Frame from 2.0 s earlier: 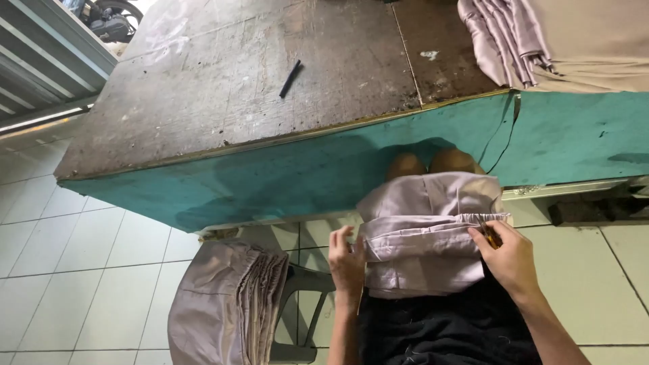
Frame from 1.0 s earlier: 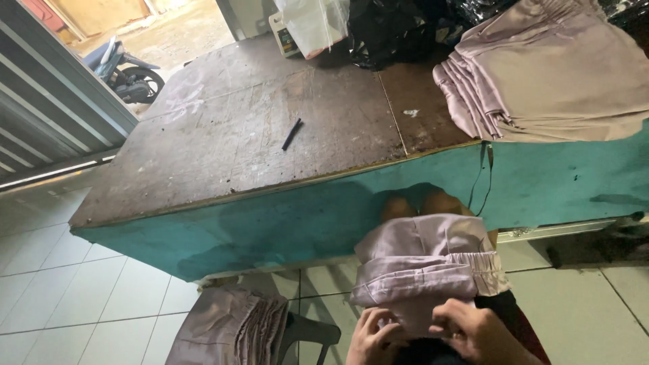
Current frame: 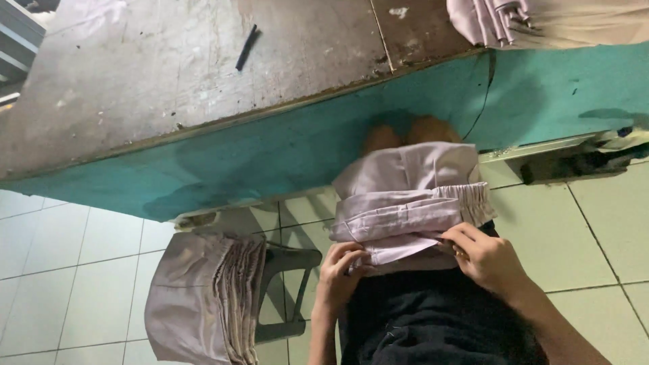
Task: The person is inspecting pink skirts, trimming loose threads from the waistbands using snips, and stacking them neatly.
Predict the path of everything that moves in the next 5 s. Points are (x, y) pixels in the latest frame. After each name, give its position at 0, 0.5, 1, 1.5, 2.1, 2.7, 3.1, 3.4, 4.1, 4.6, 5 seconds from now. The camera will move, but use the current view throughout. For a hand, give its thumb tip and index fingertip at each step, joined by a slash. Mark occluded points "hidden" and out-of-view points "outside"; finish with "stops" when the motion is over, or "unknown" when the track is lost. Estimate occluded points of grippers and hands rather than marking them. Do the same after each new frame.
yellow thread snips: (456, 249) (455, 259) (410, 261) (384, 258) (386, 257) (426, 266) (402, 263) (408, 250) (407, 238) stops
left hand: (373, 266)/(366, 254) (382, 261)/(380, 255) (371, 264)/(370, 266) (364, 261)/(365, 262) (370, 269)/(366, 271) (357, 258)/(358, 257) (350, 255)/(356, 256) (353, 236)/(354, 237) (381, 238)/(364, 236) (366, 239)/(365, 241) (373, 245)/(369, 236)
right hand: (448, 246)/(445, 237) (455, 256)/(443, 246) (402, 268)/(407, 249) (385, 268)/(392, 257) (383, 259)/(393, 252) (426, 260)/(420, 254) (399, 263)/(388, 245) (398, 245)/(394, 240) (400, 239)/(403, 236) stops

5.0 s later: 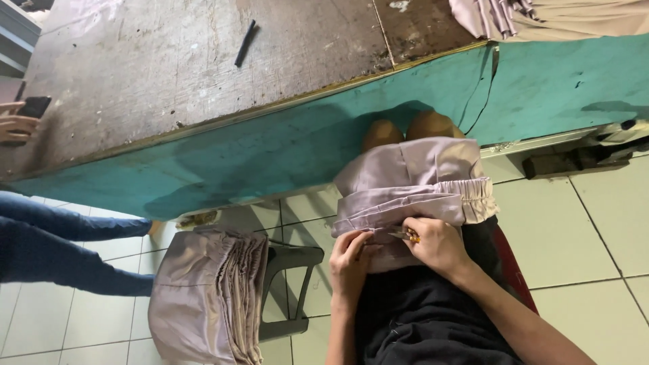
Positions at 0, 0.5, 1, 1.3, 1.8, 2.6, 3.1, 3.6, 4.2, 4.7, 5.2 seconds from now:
yellow thread snips: (409, 234) (406, 239) (382, 256) (377, 251) (386, 231) (373, 247) (372, 246) (475, 262) (480, 228) (472, 208) (490, 203)
left hand: (374, 243)/(370, 234) (367, 241)/(366, 242) (360, 243)/(362, 244) (364, 246)/(365, 247) (371, 243)/(367, 239) (362, 244)/(362, 246) (353, 243)/(355, 248) (337, 261)/(338, 249) (333, 229)/(334, 231) (360, 235)/(349, 214) (356, 234)/(346, 201)
right hand: (406, 237)/(406, 232) (405, 245)/(402, 232) (381, 262)/(390, 254) (377, 255)/(387, 259) (388, 241)/(396, 232) (377, 254)/(384, 254) (375, 253)/(384, 253) (466, 271)/(457, 244) (463, 226)/(466, 229) (443, 209)/(455, 190) (464, 213)/(471, 177)

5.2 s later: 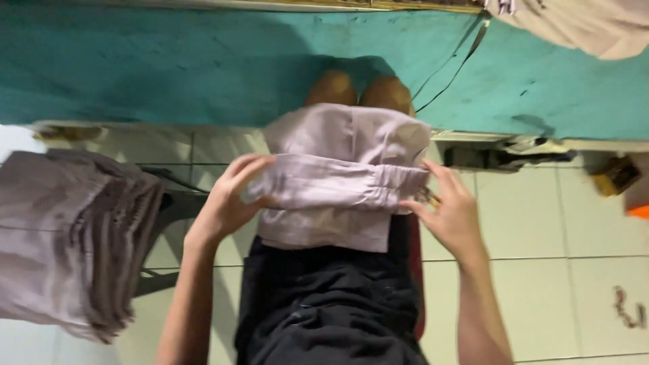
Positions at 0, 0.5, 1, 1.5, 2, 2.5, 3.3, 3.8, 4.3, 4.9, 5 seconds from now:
pink satin skirt: (343, 176) (356, 175) (357, 175) (340, 181) (272, 192) (7, 198) (36, 244) (38, 237) (37, 216) stops
pink satin skirt: (578, 20) (578, 20) (578, 20) (578, 20) (578, 20) (578, 20) (578, 20) (578, 20) (578, 20) (578, 20) outside
yellow thread snips: (432, 198) (445, 268) (429, 220) (394, 210) (341, 174) (292, 151) (223, 118) (231, 122) (362, 92) (444, 90) (424, 97)
left hand: (279, 203)/(274, 160) (273, 259)/(273, 240) (286, 191)/(277, 192) (288, 198)/(281, 188) (214, 198)/(209, 190) outside (52, 312)/(49, 304) (89, 212)/(35, 197) (120, 199)/(71, 174) outside outside
right hand: (402, 202)/(422, 165) (420, 264)/(413, 248) (395, 219)/(412, 221) (379, 213)/(392, 214) (314, 185)/(312, 173) outside (210, 131)/(219, 130) (223, 135)/(232, 135) (350, 82)/(339, 83) (439, 73)/(437, 76) (418, 80)/(424, 79)

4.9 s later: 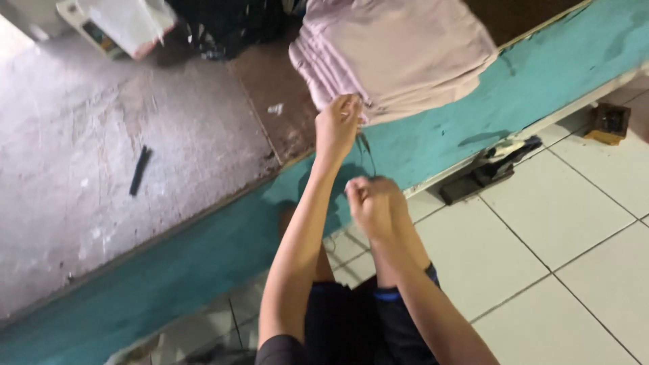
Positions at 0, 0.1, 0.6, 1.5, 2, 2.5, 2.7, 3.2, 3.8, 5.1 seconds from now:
pink satin skirt: (406, 46) (402, 40) (407, 25) (347, 261) (347, 324) (383, 363) (368, 330) (346, 325) (352, 317) (356, 313)
yellow thread snips: (360, 193) (351, 203) (367, 190) hidden hidden hidden (450, 263) (422, 249) (416, 246) (428, 240)
left hand: (359, 105)/(357, 111) (373, 85)/(361, 102) (358, 60)/(356, 70) (295, 276)/(279, 286) (304, 301)/(296, 303) (319, 339)/(310, 338) outside/(270, 362) (253, 297)/(261, 292) (270, 289)/(268, 283) (278, 276)/(268, 273)
right hand: (348, 186)/(350, 187) (340, 196)/(344, 192) (356, 182)/(353, 189) (369, 242)/(355, 245) unknown

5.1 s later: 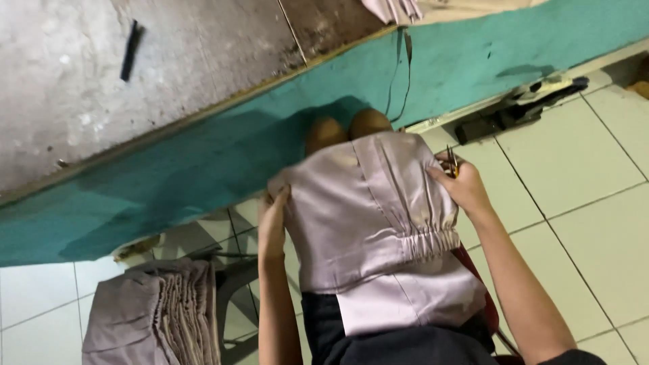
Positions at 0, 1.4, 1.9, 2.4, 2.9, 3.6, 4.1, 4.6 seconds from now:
yellow thread snips: (451, 163) (433, 225) (344, 249) (333, 249) (344, 243) (330, 253) (398, 218) (447, 234)
left hand: (292, 180)/(279, 177) (324, 246)/(322, 243) (316, 244)/(315, 248) (317, 247)/(316, 250) (323, 247)/(320, 250) (318, 249)/(316, 253) (315, 263)/(309, 260) (320, 251)/(317, 251)
right hand: (428, 174)/(435, 161) (416, 246)/(413, 212) (351, 262)/(351, 249) (340, 256)/(345, 251) (349, 255)/(354, 243) (341, 262)/(343, 260) (395, 237)/(397, 218) (431, 240)/(425, 218)

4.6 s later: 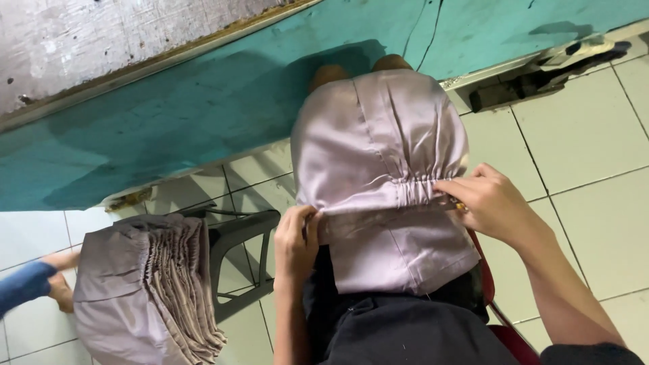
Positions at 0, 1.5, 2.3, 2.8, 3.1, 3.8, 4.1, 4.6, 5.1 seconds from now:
yellow thread snips: (456, 204) (430, 145) (404, 191) (432, 175) (429, 175) (409, 189) (404, 191) (424, 169) (430, 161)
left hand: (318, 214)/(314, 213) (392, 184)/(383, 183) (388, 186)/(380, 187) (394, 193)/(391, 183) (396, 190)/(392, 186) (392, 181)/(384, 182) (392, 186)/(385, 185) (302, 178)/(311, 176) (339, 164)/(345, 149)
right hand: (438, 209)/(435, 185) (423, 150)/(431, 140) (406, 201)/(413, 191) (420, 182)/(430, 177) (417, 180)/(427, 177) (412, 201)/(417, 191) (403, 200)/(410, 190) (408, 182)/(422, 168) (413, 169)/(425, 153)

